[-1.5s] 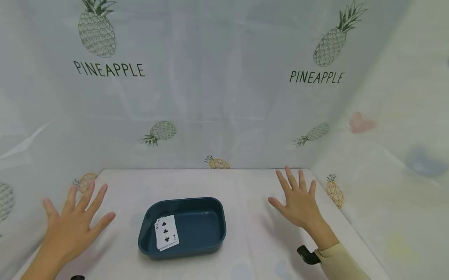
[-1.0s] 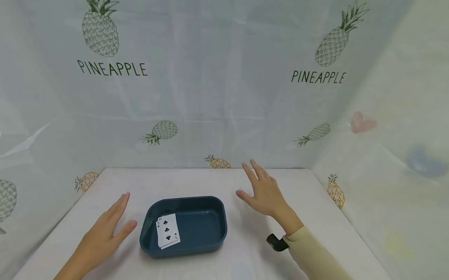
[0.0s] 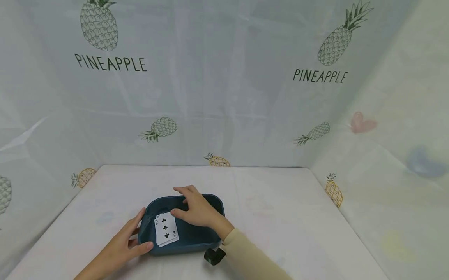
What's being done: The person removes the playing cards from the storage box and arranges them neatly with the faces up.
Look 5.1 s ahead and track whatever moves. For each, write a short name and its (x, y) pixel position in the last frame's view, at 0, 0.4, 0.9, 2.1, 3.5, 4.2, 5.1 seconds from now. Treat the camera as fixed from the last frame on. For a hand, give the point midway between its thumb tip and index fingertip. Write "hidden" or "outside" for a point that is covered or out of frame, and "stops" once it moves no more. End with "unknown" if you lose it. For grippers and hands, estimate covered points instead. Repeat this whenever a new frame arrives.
three of clubs playing card: (166, 228) (166, 228) (166, 228) (169, 225) (234, 195) (239, 207) (238, 206)
right hand: (171, 202) (166, 210) (163, 223) (168, 230) (233, 199) (240, 211) (210, 194)

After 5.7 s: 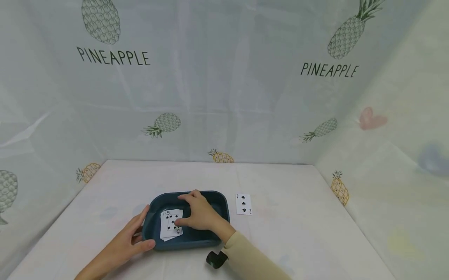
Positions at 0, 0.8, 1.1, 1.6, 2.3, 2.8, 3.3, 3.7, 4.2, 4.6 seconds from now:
five of spades playing card: (172, 222) (173, 222) (175, 220) (176, 218) (177, 216) (216, 195) (252, 194) (257, 203) stops
right hand: (175, 213) (172, 225) (173, 224) (174, 222) (176, 218) (216, 198) (253, 197) (260, 206) stops

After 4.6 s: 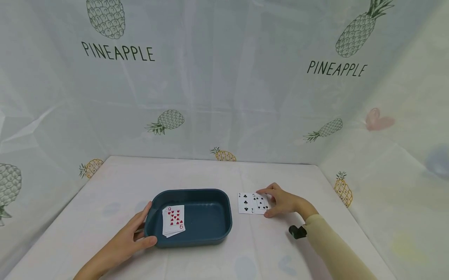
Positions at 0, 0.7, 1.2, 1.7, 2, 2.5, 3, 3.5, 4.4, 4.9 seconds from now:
right hand: (263, 207) (263, 207) (263, 207) (262, 204) (249, 194) (193, 194) (175, 209) (174, 219) stops

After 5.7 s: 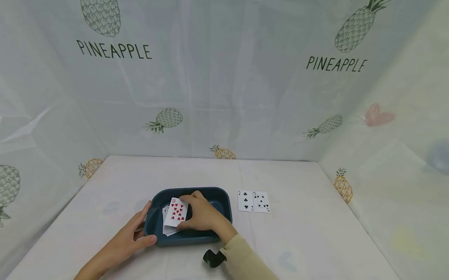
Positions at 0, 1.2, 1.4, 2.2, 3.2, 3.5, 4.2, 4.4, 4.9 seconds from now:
nine of hearts playing card: (177, 212) (273, 195) (278, 198) (277, 203) stops
three of diamonds playing card: (167, 212) (167, 212) (167, 212) (167, 212) (167, 212) (167, 212) (167, 212) (167, 212) (174, 221)
right hand: (177, 215) (276, 199) (282, 202) (281, 207) (235, 189) (196, 193) (176, 212) (176, 214) (174, 220)

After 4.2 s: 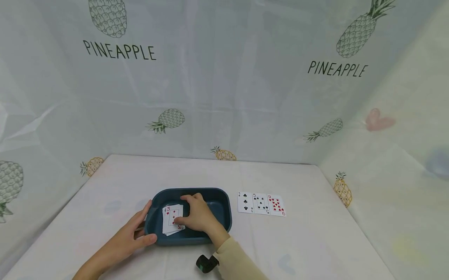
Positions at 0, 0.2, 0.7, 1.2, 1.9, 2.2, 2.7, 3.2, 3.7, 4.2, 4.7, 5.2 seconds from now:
three of diamonds playing card: (174, 218) (174, 218) (174, 218) (174, 218) (177, 217) (178, 216) (177, 215) (191, 210) (242, 197) (283, 198) (293, 207) (292, 207)
right hand: (176, 211) (176, 214) (174, 220) (174, 220) (175, 220) (176, 220) (175, 220) (190, 213) (243, 200) (285, 202) (296, 210) (296, 212)

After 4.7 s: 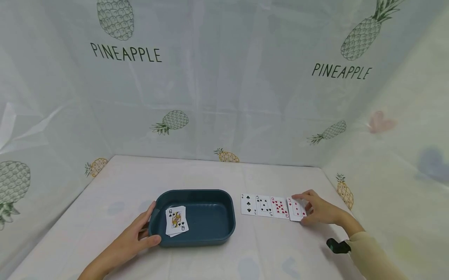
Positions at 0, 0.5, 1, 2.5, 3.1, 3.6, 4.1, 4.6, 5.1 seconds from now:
queen of spades playing card: (177, 220) (177, 220) (177, 220) (177, 220) (177, 218) (180, 216) (180, 215) stops
right hand: (299, 212) (299, 214) (298, 214) (177, 210) (176, 223) (177, 222) (177, 219) (177, 219) (181, 216)

